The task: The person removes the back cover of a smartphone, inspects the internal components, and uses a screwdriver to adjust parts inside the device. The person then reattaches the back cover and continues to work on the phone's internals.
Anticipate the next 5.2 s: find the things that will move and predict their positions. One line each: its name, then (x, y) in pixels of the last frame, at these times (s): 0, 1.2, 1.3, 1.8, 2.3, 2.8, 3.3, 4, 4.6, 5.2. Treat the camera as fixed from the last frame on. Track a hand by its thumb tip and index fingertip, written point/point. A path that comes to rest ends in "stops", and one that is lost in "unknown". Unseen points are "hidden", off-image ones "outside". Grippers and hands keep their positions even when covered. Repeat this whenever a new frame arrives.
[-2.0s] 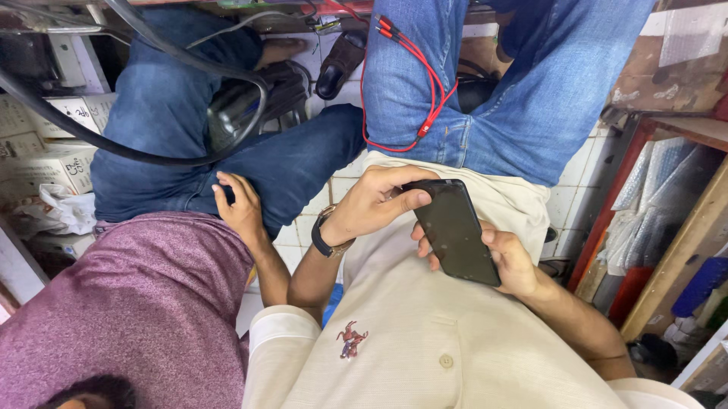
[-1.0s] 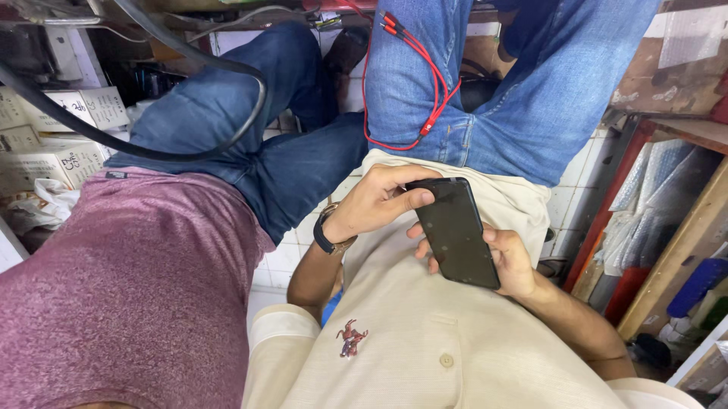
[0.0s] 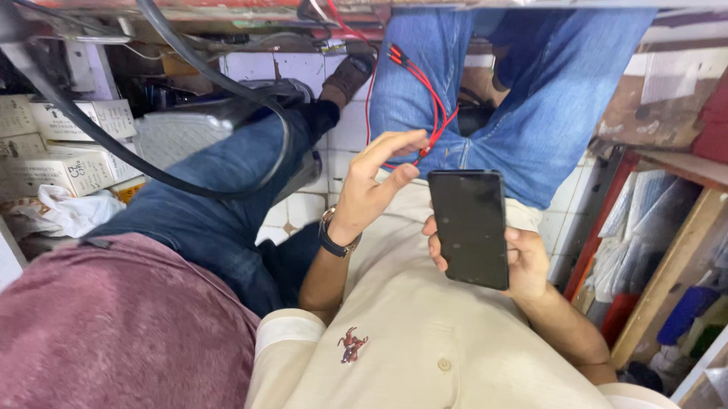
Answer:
Samsung smartphone with open back: (470, 228) (617, 84) (613, 94) (610, 106) (619, 89) (648, 94) (601, 102) (543, 84) (536, 80) (551, 97)
left hand: (414, 171)/(416, 139) (456, 180)/(454, 163) (502, 208)/(496, 157) (578, 246)/(574, 176) (566, 232)/(558, 162) (541, 170)/(534, 149) (491, 142)/(506, 130) (490, 122)/(522, 109) (493, 133)/(507, 134) (527, 174)/(520, 99)
right hand: (511, 229)/(438, 206) (666, 77)/(598, 31) (659, 82)/(608, 34) (626, 91)/(608, 48) (625, 112)/(601, 87) (618, 150)/(603, 123) (671, 182)/(551, 73) (559, 127)/(524, 55) (563, 118)/(515, 62) (558, 126)/(533, 90)

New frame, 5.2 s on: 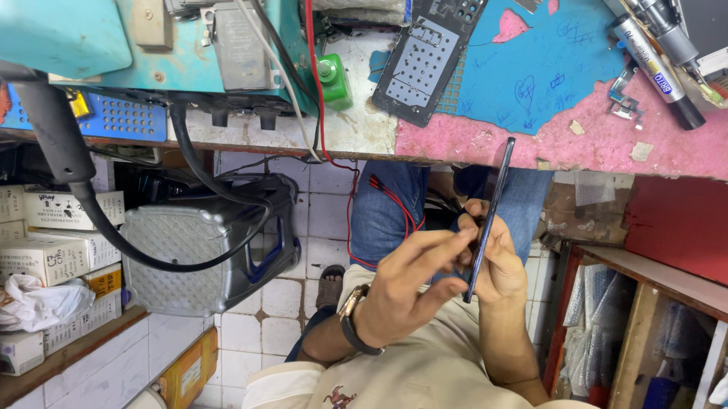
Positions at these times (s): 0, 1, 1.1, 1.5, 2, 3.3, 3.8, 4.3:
Samsung smartphone with open back: (488, 219) (529, 220) (539, 231) (550, 243) (556, 249) (534, 208) (545, 110) (534, 97)
left hand: (467, 286)/(460, 237) (486, 299)/(478, 271) (487, 297)/(478, 281) (484, 305)/(475, 292) (502, 318)/(488, 299) (482, 281)/(475, 255) (441, 201)/(435, 173) (430, 129)/(406, 75)
right hand: (494, 241)/(476, 212) (521, 244)/(512, 209) (526, 249)/(519, 224) (530, 258)/(523, 242) (537, 250)/(526, 248) (518, 248)/(529, 202) (581, 112)/(564, 76) (569, 81)/(545, 47)

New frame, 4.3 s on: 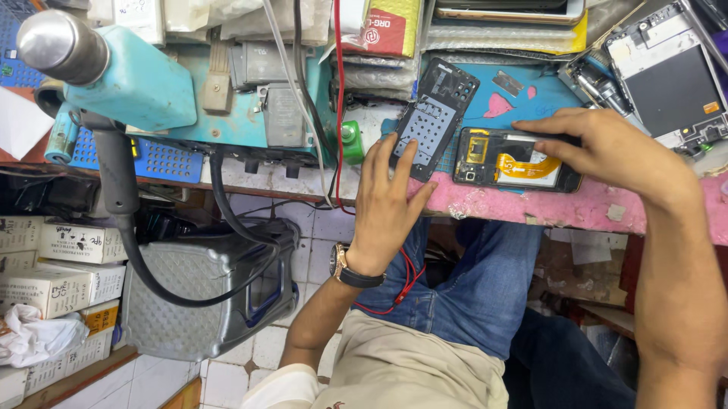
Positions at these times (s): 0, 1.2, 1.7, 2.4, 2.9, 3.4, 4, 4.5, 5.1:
Samsung smartphone with open back: (515, 160) (496, 170) stops
grey precision screwdriver: (609, 100) (609, 100) (633, 122) (433, 150) (490, 146) (495, 156) (497, 154) (500, 156) (497, 161)
left hand: (431, 184)/(413, 142) (415, 169)/(430, 140) (390, 167)/(401, 141) (383, 162)/(390, 138) (418, 167)/(419, 146) (435, 172)/(431, 159) (430, 168)/(428, 154) (437, 176)/(435, 158) (438, 177)/(433, 163)
right hand: (542, 150)/(521, 124) (630, 179)/(644, 158) (598, 145)/(651, 99) (424, 160)/(443, 126) (468, 157)/(518, 127) (475, 165)/(526, 139) (481, 165)/(528, 135) (478, 165)/(532, 139) (476, 170)/(531, 143)

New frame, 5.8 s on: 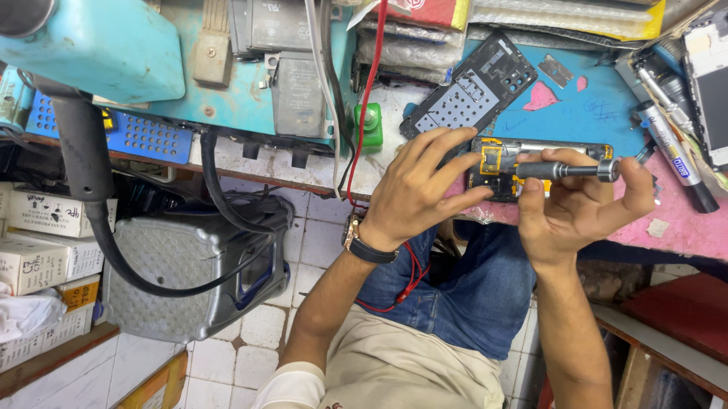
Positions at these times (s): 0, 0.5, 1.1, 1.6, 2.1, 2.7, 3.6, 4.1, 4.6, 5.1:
Samsung smartphone with open back: (540, 167) (545, 172) (544, 171) (545, 171) (545, 171) (542, 173) (533, 174) (520, 173) (529, 173) (542, 172)
grey precision screwdriver: (560, 170) (566, 204) (551, 208) (545, 208) (545, 210) (545, 209) (577, 162) (551, 121) (577, 146) (586, 196)
left hand: (484, 195)/(476, 157) (485, 208)/(481, 173) (484, 206)/(480, 172) (485, 206)/(481, 172) (487, 205)/(480, 171) (484, 206)/(479, 171) (486, 213)/(484, 174) stops
right hand: (527, 179)/(618, 166) (538, 209)/(612, 207) (544, 243)/(585, 212) (542, 239)/(572, 212) (532, 214)/(571, 217) (521, 224)/(570, 212) (553, 167)/(626, 176) (532, 125)/(584, 122) (559, 152)/(622, 160) (570, 196)/(636, 202)

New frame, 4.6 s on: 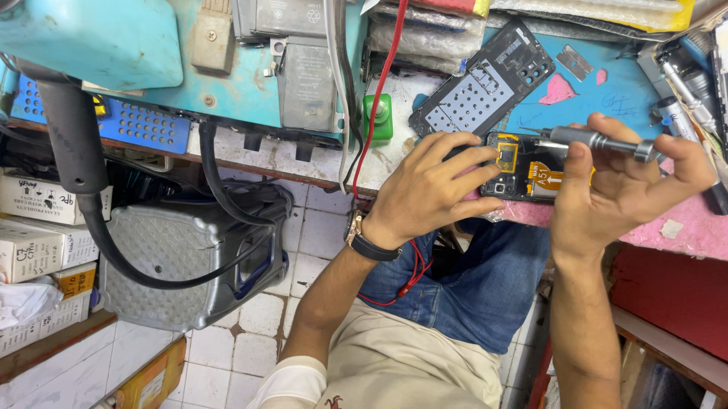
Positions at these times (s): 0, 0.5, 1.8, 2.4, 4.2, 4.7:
grey precision screwdriver: (595, 141) (601, 193) (593, 153) (601, 158) (568, 137) (569, 134)
right hand: (575, 146)/(643, 156) (583, 192)/(654, 200) (579, 159)/(638, 169) (586, 161)/(647, 174) (573, 168)/(607, 121) (573, 155)/(606, 115)

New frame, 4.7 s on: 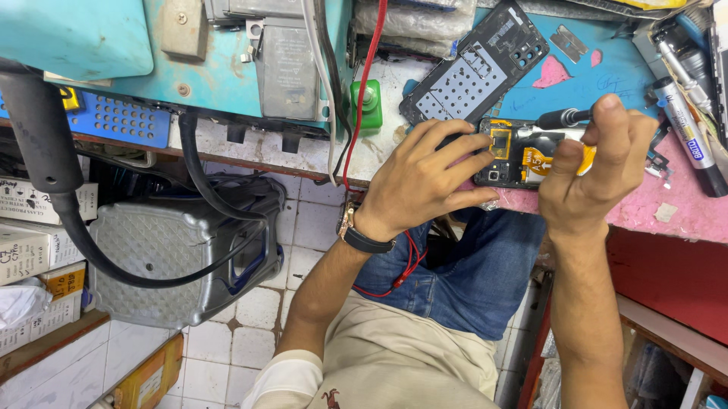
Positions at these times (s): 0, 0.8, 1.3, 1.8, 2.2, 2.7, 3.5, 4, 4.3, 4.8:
grey precision screwdriver: (568, 117) (565, 102) (570, 113) (516, 126) (524, 124) (579, 145) (556, 150) (557, 168) (555, 170) (565, 173)
left hand: (494, 198)/(487, 156) (446, 138)/(457, 112) (445, 139)/(457, 111) (446, 135)/(455, 107) (448, 135)/(457, 108) (457, 156)/(482, 126) (461, 163)/(492, 137) (467, 171)/(486, 155) (468, 170)/(486, 152) (481, 163)/(482, 149)
right hand: (571, 139)/(606, 96) (530, 109)/(595, 70) (551, 117)/(608, 100) (489, 127)/(551, 117) (500, 126)/(562, 122) (564, 150)/(643, 125) (538, 155)/(609, 133) (536, 165)/(614, 162) (533, 167)/(607, 166) (539, 170)/(612, 175)

